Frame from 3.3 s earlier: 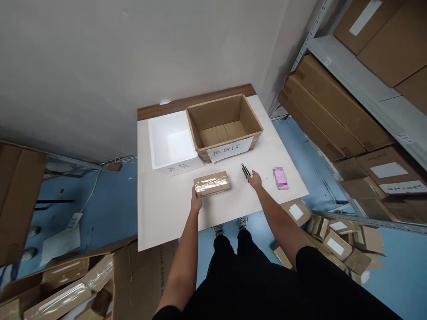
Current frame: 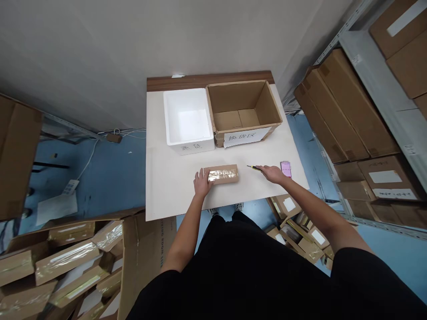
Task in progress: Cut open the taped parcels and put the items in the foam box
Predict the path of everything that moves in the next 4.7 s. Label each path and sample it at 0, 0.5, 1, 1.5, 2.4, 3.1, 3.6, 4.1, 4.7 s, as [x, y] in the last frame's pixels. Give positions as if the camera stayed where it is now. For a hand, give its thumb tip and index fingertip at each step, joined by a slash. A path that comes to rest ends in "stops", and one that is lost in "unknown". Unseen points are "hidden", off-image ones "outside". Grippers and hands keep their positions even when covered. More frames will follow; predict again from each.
yellow and black utility knife: [258, 168] [248, 175] [243, 172] [243, 170] [252, 170] [243, 175] stops
left hand: [214, 181]/[210, 170] [232, 181]/[232, 172] [225, 181]/[222, 172] [223, 180]/[221, 173] [234, 179]/[229, 163] stops
right hand: [261, 172]/[255, 167] [250, 179]/[246, 173] [244, 174]/[240, 171] [244, 172]/[240, 169] [254, 173]/[253, 170] [244, 176]/[242, 173] stops

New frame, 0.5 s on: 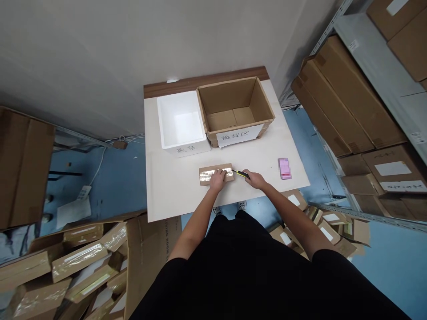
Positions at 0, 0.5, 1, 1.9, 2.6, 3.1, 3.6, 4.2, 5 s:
yellow and black utility knife: [244, 174] [238, 172] [238, 170] [247, 169] [238, 175] [238, 174] [239, 173] [237, 174] [231, 171]
left hand: [227, 181]/[228, 172] [221, 181]/[217, 172] [218, 181]/[216, 174] [229, 179]/[224, 164] stops
right hand: [245, 179]/[242, 173] [239, 174]/[236, 171] [239, 171]/[235, 169] [249, 173]/[249, 169] [239, 176]/[238, 172] [239, 177]/[237, 173] [240, 175]/[238, 171] [238, 175]/[236, 170] [231, 176]/[232, 168]

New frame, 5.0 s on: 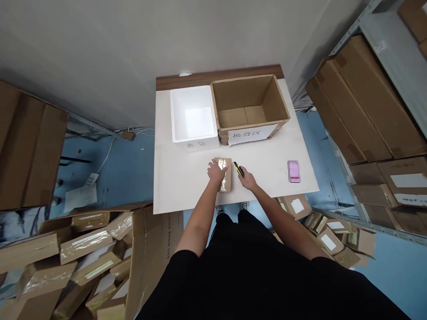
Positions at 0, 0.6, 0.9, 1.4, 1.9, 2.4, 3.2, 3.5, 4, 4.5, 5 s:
small taped cardboard parcel: [222, 174] [227, 176] [224, 171] [224, 171] [224, 171] [228, 173] [233, 178] stops
yellow and black utility knife: [239, 170] [245, 172] [248, 173] [246, 172] [248, 175] [251, 172] [247, 169] [247, 168] [246, 168] [249, 171] [245, 174]
left hand: [228, 165]/[212, 159] [232, 180]/[235, 168] [232, 172]/[226, 161] unknown

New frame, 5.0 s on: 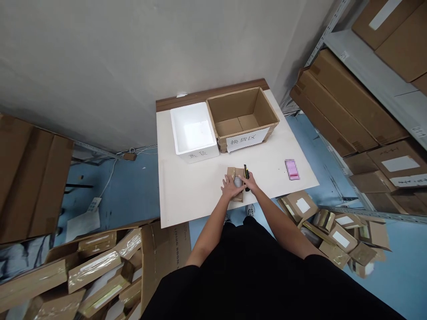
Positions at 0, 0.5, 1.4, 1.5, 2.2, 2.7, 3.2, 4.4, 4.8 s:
small taped cardboard parcel: [236, 183] [233, 181] [222, 180] [221, 181] [223, 181] [223, 182] [222, 181] [230, 180] [231, 178]
yellow and black utility knife: [247, 176] [246, 176] [236, 182] [231, 185] [224, 172] [221, 174] [226, 186] [258, 187] [253, 174]
right hand: [239, 175]/[244, 171] [241, 178]/[244, 175] [231, 183]/[231, 181] [226, 186]/[225, 184] [224, 176]/[224, 170] [222, 177]/[221, 169] [224, 192]/[225, 179] [258, 187]/[255, 176] [249, 178]/[254, 168]

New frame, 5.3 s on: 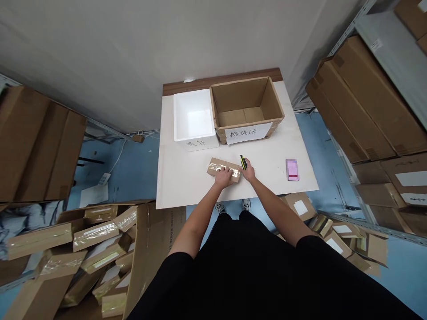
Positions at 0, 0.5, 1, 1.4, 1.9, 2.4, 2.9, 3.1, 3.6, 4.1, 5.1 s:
small taped cardboard parcel: [224, 171] [222, 173] [223, 174] [222, 174] [222, 173] [223, 175] [222, 174] [223, 173] [222, 173] [221, 172] [216, 172]
yellow and black utility knife: [244, 164] [245, 174] [247, 173] [247, 174] [250, 181] [245, 176] [247, 179] [246, 180] [250, 177] [243, 174] [233, 158]
left hand: [233, 182]/[233, 172] [232, 182]/[232, 173] [232, 184]/[232, 174] [232, 184]/[232, 174] [232, 183]/[231, 174] [232, 184]/[232, 175] [229, 175]/[227, 164] [229, 175]/[227, 163] [227, 172]/[227, 164] [226, 172]/[220, 163] [222, 179]/[223, 171]
right hand: [239, 168]/[243, 158] [245, 174]/[244, 175] [244, 174]/[249, 176] [244, 174]/[250, 177] [247, 179]/[254, 180] [242, 175]/[248, 179] [251, 177]/[248, 182] [246, 180]/[245, 177] [249, 180]/[252, 177] [235, 173]/[241, 172] [227, 164]/[234, 159]

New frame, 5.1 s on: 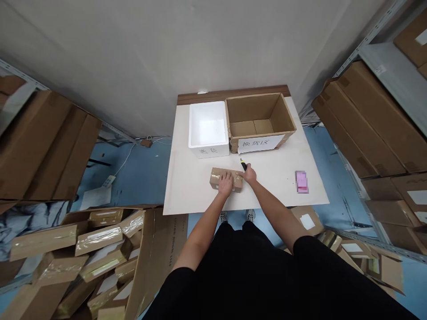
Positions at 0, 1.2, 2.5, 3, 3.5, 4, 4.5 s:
yellow and black utility knife: [244, 166] [251, 183] [265, 184] [270, 186] stops
left hand: [233, 187]/[234, 179] [234, 184]/[230, 173] [232, 181]/[227, 173] [228, 182]/[225, 176] [210, 180]/[212, 184] [217, 187]/[219, 182] [219, 195]/[218, 193]
right hand: [238, 172]/[245, 167] [252, 181]/[252, 187] [268, 180]/[265, 183] [237, 183]/[243, 180] [229, 177]/[234, 174] [229, 183]/[230, 179] [235, 184]/[238, 182]

